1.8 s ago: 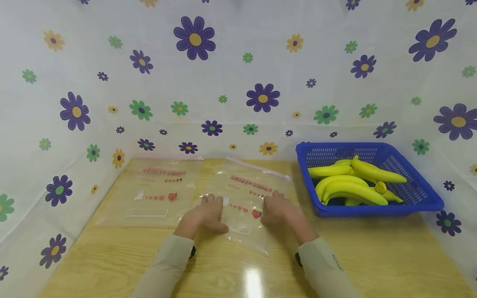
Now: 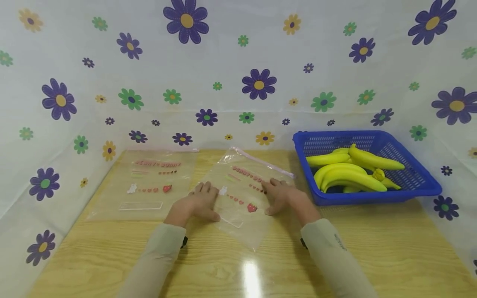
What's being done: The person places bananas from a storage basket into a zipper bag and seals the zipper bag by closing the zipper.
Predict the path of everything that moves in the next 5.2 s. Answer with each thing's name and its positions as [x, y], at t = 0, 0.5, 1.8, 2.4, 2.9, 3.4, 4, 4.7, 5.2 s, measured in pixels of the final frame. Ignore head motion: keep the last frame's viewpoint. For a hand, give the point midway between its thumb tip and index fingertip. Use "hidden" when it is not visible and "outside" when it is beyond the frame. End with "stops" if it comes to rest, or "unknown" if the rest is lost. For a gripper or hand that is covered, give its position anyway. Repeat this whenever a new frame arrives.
clear zipper bag with pink print: [242, 194] [238, 194] [242, 193] [241, 192] [241, 188] [237, 185] [234, 184] stops
left hand: [213, 200] [222, 207] [215, 202] [220, 214] [210, 207] [200, 203] [200, 201] [196, 205] [204, 200]
right hand: [255, 193] [254, 194] [255, 199] [262, 199] [261, 204] [253, 206] [251, 208] [248, 206] [265, 198]

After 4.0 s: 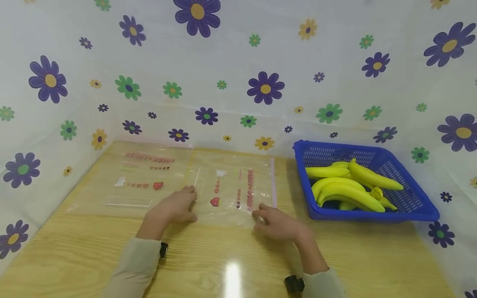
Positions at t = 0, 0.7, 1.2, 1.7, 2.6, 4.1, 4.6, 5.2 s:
left hand: [193, 202] [189, 206] [197, 202] [233, 198] [263, 208] [247, 186] [225, 182] [228, 189]
right hand: [246, 214] [243, 213] [261, 205] [271, 203] [276, 206] [260, 195] [254, 190] [254, 182]

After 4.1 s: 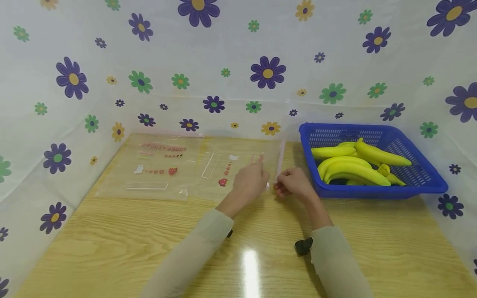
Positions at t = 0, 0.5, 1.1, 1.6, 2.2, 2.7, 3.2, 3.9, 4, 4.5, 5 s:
clear zipper bag with pink print: [236, 172] [237, 165] [235, 171] [240, 171] [236, 145] [236, 140] [240, 144] [251, 147] [252, 146] [249, 146] [238, 162]
left hand: [254, 169] [233, 165] [235, 171] [229, 164] [225, 148] [235, 152] unknown
right hand: [268, 178] [260, 172] [260, 165] [264, 161] [267, 160] [261, 161] [258, 168] [270, 155] [271, 155] [269, 154] [274, 152]

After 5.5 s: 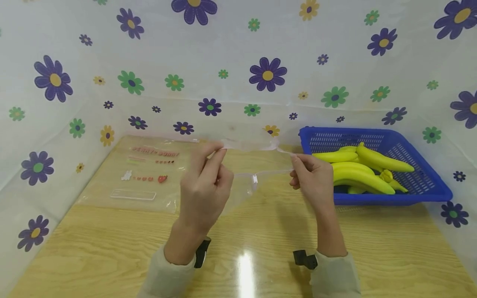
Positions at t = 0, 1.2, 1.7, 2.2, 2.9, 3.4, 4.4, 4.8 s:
clear zipper bag with pink print: [238, 172] [245, 178] [247, 178] [231, 171] [244, 172] [252, 157] [238, 166] [233, 171]
left hand: [217, 155] [233, 160] [226, 159] unknown
right hand: [279, 156] [272, 163] [276, 163] [274, 161] [274, 153] [278, 154] [270, 151] [281, 151]

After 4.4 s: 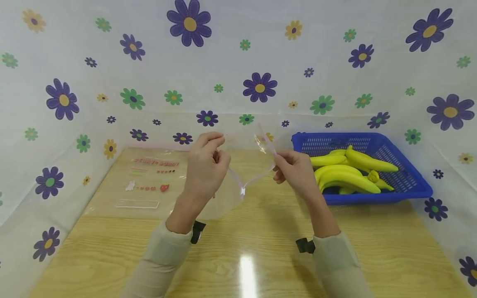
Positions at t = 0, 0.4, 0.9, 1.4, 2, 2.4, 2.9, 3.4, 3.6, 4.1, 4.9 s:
clear zipper bag with pink print: [235, 172] [230, 176] [230, 178] [231, 179] [231, 177] [230, 177] [229, 176] [230, 177] [231, 176] [231, 178] [223, 182]
bunch of yellow bananas: [345, 177] [345, 177] [345, 177] [341, 178] [339, 173] [336, 163] [335, 154] [320, 148] [305, 148] [270, 156] [253, 160]
left hand: [217, 146] [217, 151] [217, 152] [217, 153] [218, 153] [218, 152] [217, 152] [218, 153] [218, 153] [219, 154] [226, 155]
right hand: [264, 157] [275, 157] [319, 167] [321, 172] [322, 168] [325, 159] [328, 147] [313, 140] [298, 141] [263, 154] [249, 162]

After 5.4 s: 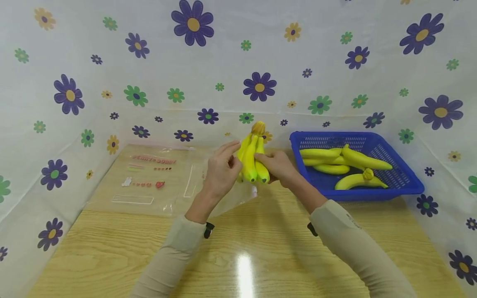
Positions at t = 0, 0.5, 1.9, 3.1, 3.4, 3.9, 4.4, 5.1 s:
clear zipper bag with pink print: [224, 178] [223, 179] [234, 179] [233, 172] [233, 174] [232, 163] stops
bunch of yellow bananas: [252, 156] [256, 161] [238, 183] [228, 185] [228, 186] [223, 176] stops
left hand: [232, 151] [234, 153] [235, 153] [227, 132] [222, 140] [226, 126] [221, 138] [221, 140]
right hand: [248, 160] [252, 161] [257, 161] [259, 146] [261, 149] [259, 151] [261, 152] [266, 152]

